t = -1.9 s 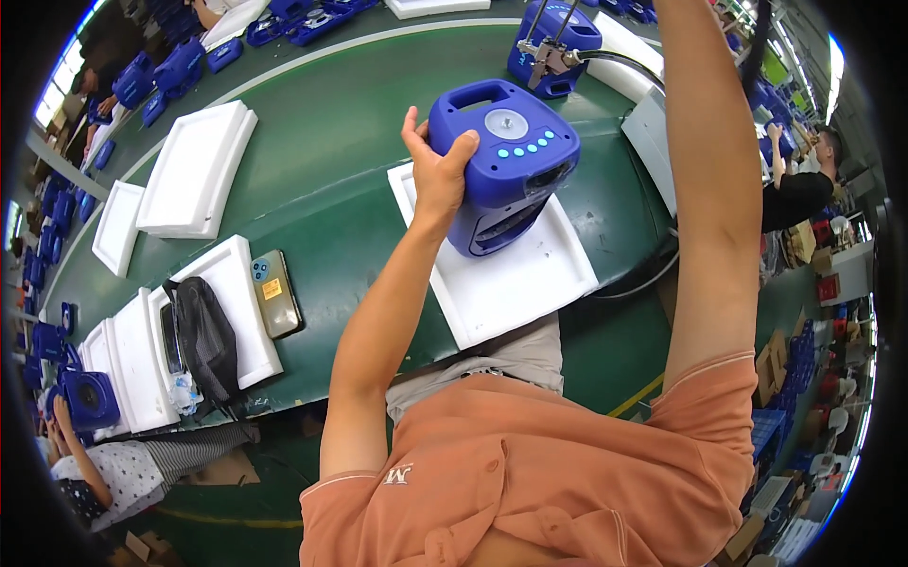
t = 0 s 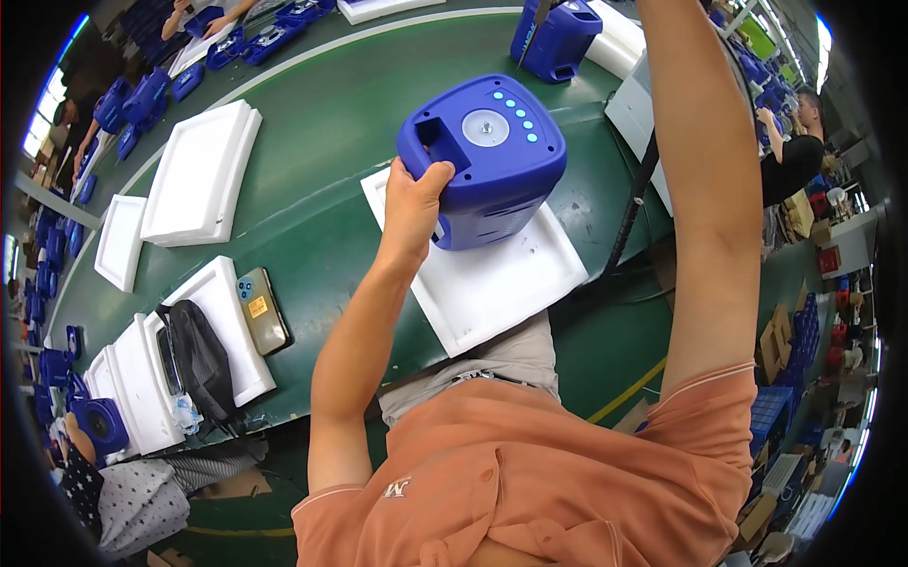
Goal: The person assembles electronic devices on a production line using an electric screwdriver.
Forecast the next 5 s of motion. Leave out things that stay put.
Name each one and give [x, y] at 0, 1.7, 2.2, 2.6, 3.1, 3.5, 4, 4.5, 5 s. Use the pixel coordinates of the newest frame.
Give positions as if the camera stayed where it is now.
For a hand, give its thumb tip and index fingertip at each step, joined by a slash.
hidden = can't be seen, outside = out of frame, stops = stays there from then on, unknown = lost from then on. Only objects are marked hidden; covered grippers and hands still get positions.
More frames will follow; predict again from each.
blue portable speaker: [480, 159] [490, 160] [491, 162] [491, 162] [491, 163] [483, 167] [453, 169] [430, 185] [434, 135]
hanging electric screwdriver: [543, 9] hidden hidden hidden [631, 24] outside outside outside hidden
left hand: [455, 158]/[440, 145] [458, 153]/[443, 142] [458, 154]/[439, 144] [461, 155]/[443, 142] [462, 164]/[442, 148] [447, 173]/[428, 155] [414, 212]/[397, 182] [376, 239]/[391, 235] [396, 200]/[393, 173]

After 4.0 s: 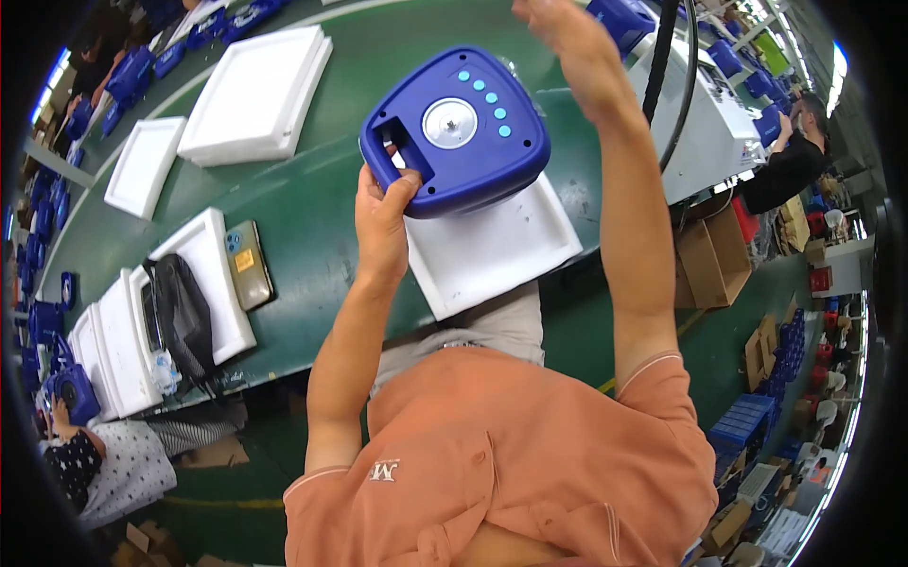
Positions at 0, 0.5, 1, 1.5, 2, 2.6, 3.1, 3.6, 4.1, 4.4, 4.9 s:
blue portable speaker: [457, 135] [419, 158] [430, 110] [436, 38] [439, 29] [466, 27] stops
left hand: [416, 172]/[401, 145] [376, 198]/[390, 196] [399, 158]/[397, 134] [399, 40]/[399, 35] [430, 84]/[407, 78] [385, 202]/[377, 199] [373, 204]/[376, 201] stops
right hand: [529, 4]/outside [517, 122]/[487, 100] [548, 124]/[526, 99] [462, 192]/[473, 163] [473, 187]/[480, 162] [450, 158]/[458, 134] [446, 168]/[447, 148] [442, 172]/[443, 154] stops

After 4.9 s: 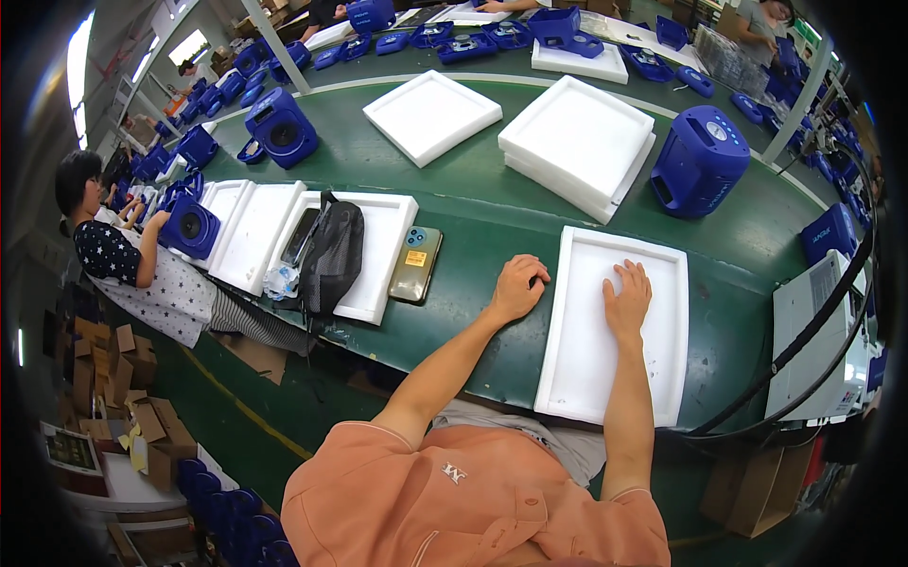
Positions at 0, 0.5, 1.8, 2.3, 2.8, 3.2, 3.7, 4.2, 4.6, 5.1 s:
blue portable speaker: [281, 129] [281, 129] [281, 129] [281, 129] [281, 129] [281, 129] [281, 129] [281, 129] [327, 118] [348, 119]
right hand: [608, 283]/[617, 269] [601, 279]/[610, 266] [604, 279]/[608, 270] [605, 283]/[609, 275] [614, 278]/[618, 271] [620, 287]/[623, 279] [622, 284]/[624, 276] [603, 272]/[608, 264] [469, 261]/[487, 227] [467, 266]/[489, 231]

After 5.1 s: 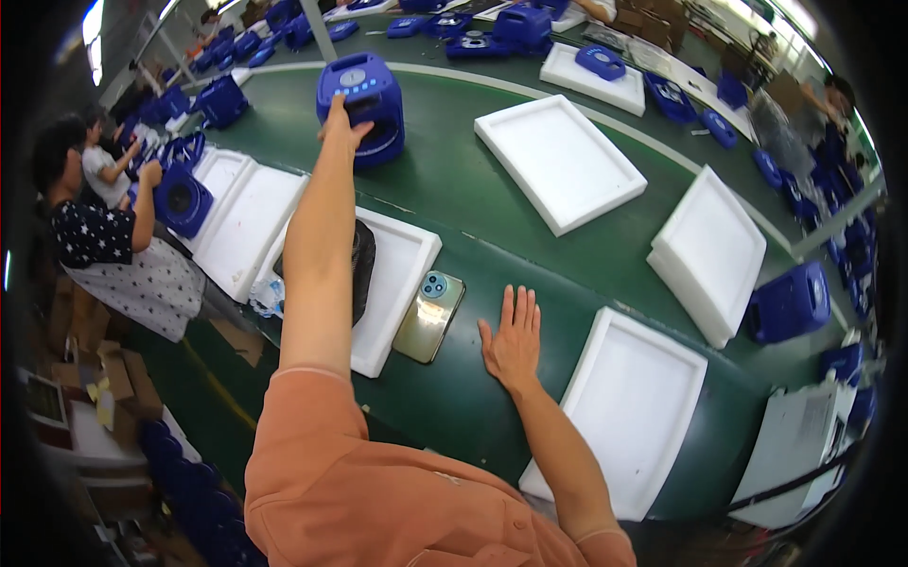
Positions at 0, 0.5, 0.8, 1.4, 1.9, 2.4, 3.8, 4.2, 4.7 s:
blue portable speaker: [360, 109] [755, 558] [727, 487] [728, 489] [721, 478] [717, 473] [706, 458] [705, 454] [719, 452]
hanging electric screwdriver: hidden hidden hidden hidden hidden [871, 318] [838, 333] [836, 353] [831, 357]
left hand: [339, 91]/[336, 114] [630, 338]/[618, 291] [698, 446]/[680, 423] [719, 346]/[705, 284] [709, 351]/[710, 300] [712, 379]/[699, 306] [711, 384]/[688, 307] [718, 346]/[706, 305] [717, 348]/[708, 316]
right hand: [480, 322]/[511, 287] [715, 365]/[721, 296] [740, 425]/[726, 387] [740, 355]/[760, 325] unknown

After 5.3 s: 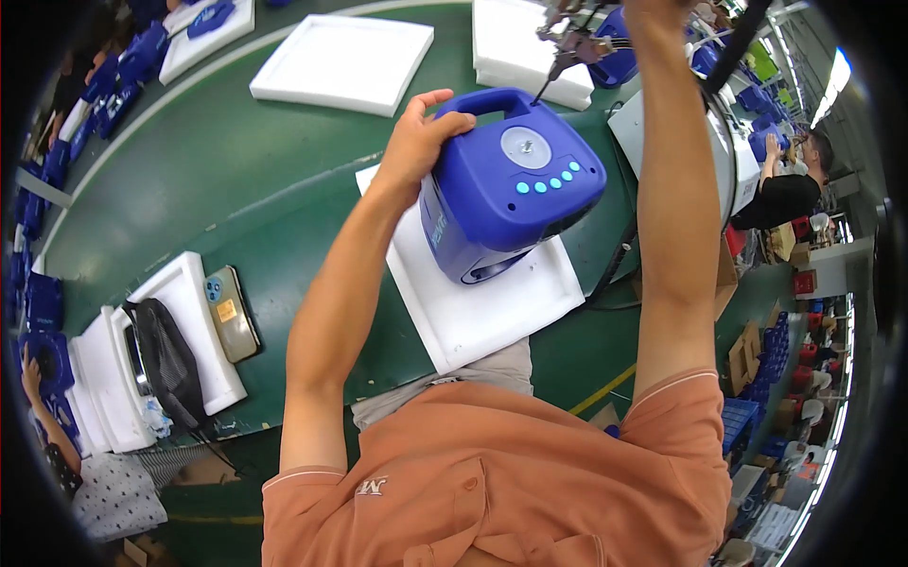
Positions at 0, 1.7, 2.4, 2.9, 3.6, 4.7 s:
blue portable speaker: [511, 184] [502, 167] [486, 148] [492, 152] [489, 151] [286, 87]
hanging electric screwdriver: [582, 28] [592, 36] [661, 44] [651, 62] [635, 70] hidden
left hand: [471, 116]/[450, 98] [464, 164]/[412, 125] [528, 246]/[499, 233] [532, 247]/[510, 237] [536, 239]/[512, 223] [320, 169]/[272, 164]

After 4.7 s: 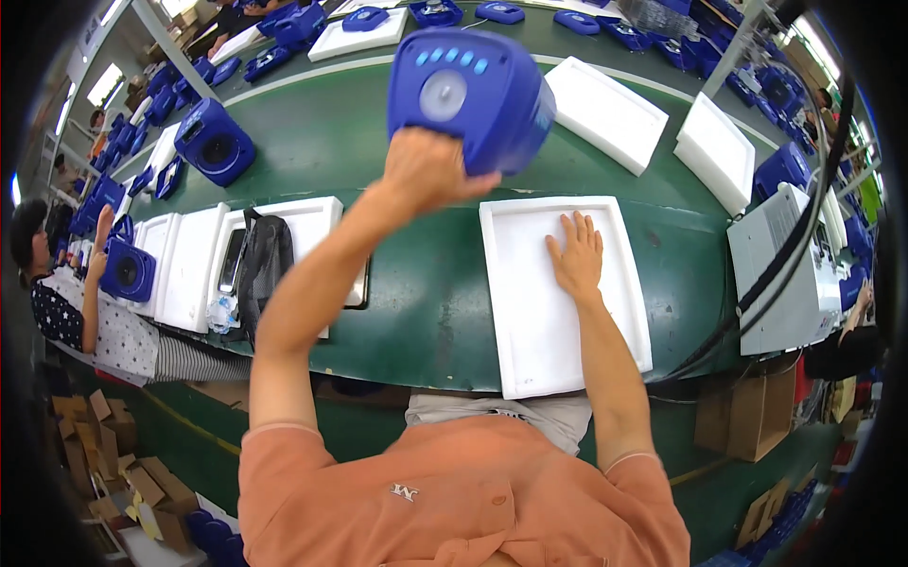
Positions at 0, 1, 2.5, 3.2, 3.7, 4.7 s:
blue portable speaker: [471, 102] [556, 89] stops
blue portable speaker: [216, 142] [216, 142] [619, 239] [631, 248] [641, 247] [646, 256]
hanging electric screwdriver: hidden hidden [801, 94] [727, 89] [702, 102] [727, 97]
left hand: [496, 177]/[456, 156] [265, 133]/[252, 116] [600, 267]/[632, 225] [620, 220]/[571, 159] [634, 227]/[580, 168] [631, 230]/[573, 170]
right hand: [552, 239]/[566, 216] [401, 242]/[408, 212] unknown

